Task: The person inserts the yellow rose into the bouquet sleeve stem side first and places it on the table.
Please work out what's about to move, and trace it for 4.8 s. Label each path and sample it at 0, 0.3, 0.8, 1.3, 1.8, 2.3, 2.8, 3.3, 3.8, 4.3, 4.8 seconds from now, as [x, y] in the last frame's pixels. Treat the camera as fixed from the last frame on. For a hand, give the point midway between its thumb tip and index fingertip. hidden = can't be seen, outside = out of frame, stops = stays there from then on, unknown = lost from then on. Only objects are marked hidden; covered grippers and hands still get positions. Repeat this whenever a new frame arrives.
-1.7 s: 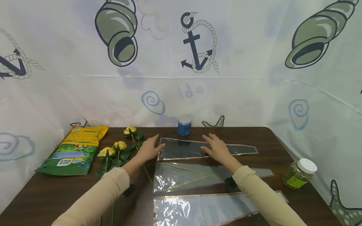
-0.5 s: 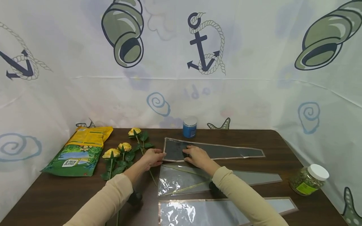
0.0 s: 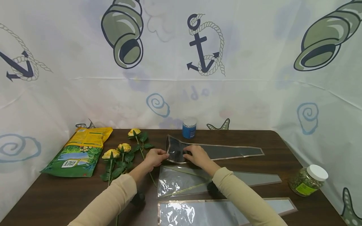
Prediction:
yellow rose: [141, 149] [141, 149] [141, 149] [141, 149] [141, 149] [141, 149] [142, 150] [144, 149] [141, 135] [130, 125] [134, 131]
left hand: [164, 155] [166, 156] [168, 153] [161, 154] [137, 148] [139, 155] [139, 155] [140, 155] [141, 143] [132, 129] [138, 134]
right hand: [178, 153] [174, 147] [173, 147] [179, 146] stops

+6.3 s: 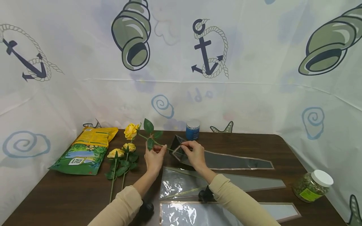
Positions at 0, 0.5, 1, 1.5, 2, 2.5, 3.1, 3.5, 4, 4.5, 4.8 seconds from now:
yellow rose: [153, 141] [156, 144] [161, 143] [165, 146] [167, 147] [171, 149] [173, 149] [178, 153] [185, 154] [189, 156] [189, 155]
left hand: [157, 141] [153, 141] [152, 141] [153, 143] [146, 138] [151, 141] [149, 138] [156, 142] [163, 146] [169, 151] [167, 150]
right hand: [177, 145] [176, 144] [175, 144] [173, 143] [173, 143] [171, 144] [171, 144] [172, 143] [172, 144] [173, 145] [185, 150]

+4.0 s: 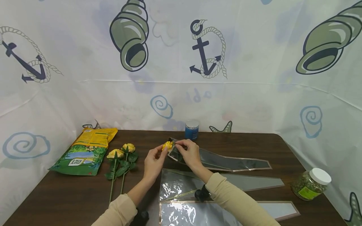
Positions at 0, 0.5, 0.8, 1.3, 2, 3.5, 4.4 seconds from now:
black bouquet sleeve: [217, 161] [216, 160] [219, 161] [213, 159] [211, 156] stops
clear bouquet sleeve: [200, 183] [200, 183] [200, 183] [200, 183] [200, 183] [200, 183] [207, 174]
yellow rose: [184, 154] [188, 156] [188, 155] [196, 156] stops
left hand: [162, 146] [168, 151] [166, 150] [166, 150] [166, 155] [150, 171] [157, 186]
right hand: [171, 144] [171, 145] [184, 150] [208, 159] [206, 157] [196, 173] [187, 181]

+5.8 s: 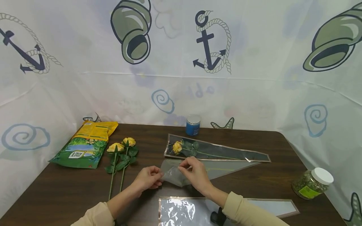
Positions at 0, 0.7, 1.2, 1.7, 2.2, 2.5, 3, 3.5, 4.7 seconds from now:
clear bouquet sleeve: [213, 170] [212, 170] [212, 169] [212, 170] [212, 169] [213, 169] [213, 170] [213, 170] [218, 179]
yellow rose: [125, 164] [125, 164] [125, 164] [125, 166] [130, 166] [141, 166] [133, 142] [122, 144] [141, 155]
left hand: [158, 174] [116, 172] [117, 177] [119, 180] [122, 180] [130, 176] [135, 152] [134, 150] [154, 157]

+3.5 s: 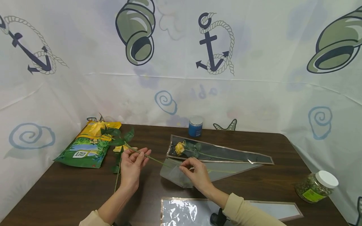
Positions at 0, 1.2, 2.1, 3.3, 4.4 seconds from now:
clear bouquet sleeve: [215, 171] [220, 180] [221, 187] [219, 181] [218, 180]
yellow rose: [126, 144] [144, 155] [150, 154] [154, 162] [164, 167]
left hand: [136, 150] [156, 158] [153, 155] [144, 157] [152, 162]
right hand: [176, 167] [174, 158] [173, 157] [169, 157] [167, 157]

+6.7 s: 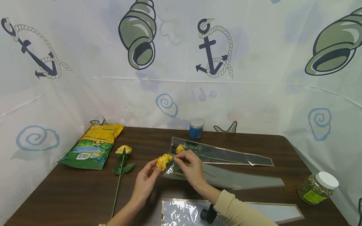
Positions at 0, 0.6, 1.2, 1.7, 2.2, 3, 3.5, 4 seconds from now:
white bouquet sleeve: [201, 208] [201, 208] [201, 208] [201, 208] [201, 208] [201, 208] [201, 208] [223, 214]
yellow rose: [184, 170] [189, 172] [196, 175] [200, 178] stops
left hand: [156, 162] [166, 170] [165, 173] [167, 182] [164, 179] [160, 180] [145, 207] [155, 213]
right hand: [170, 158] [168, 161] [198, 176] [205, 180] [205, 179] [207, 179] [193, 214] [189, 213]

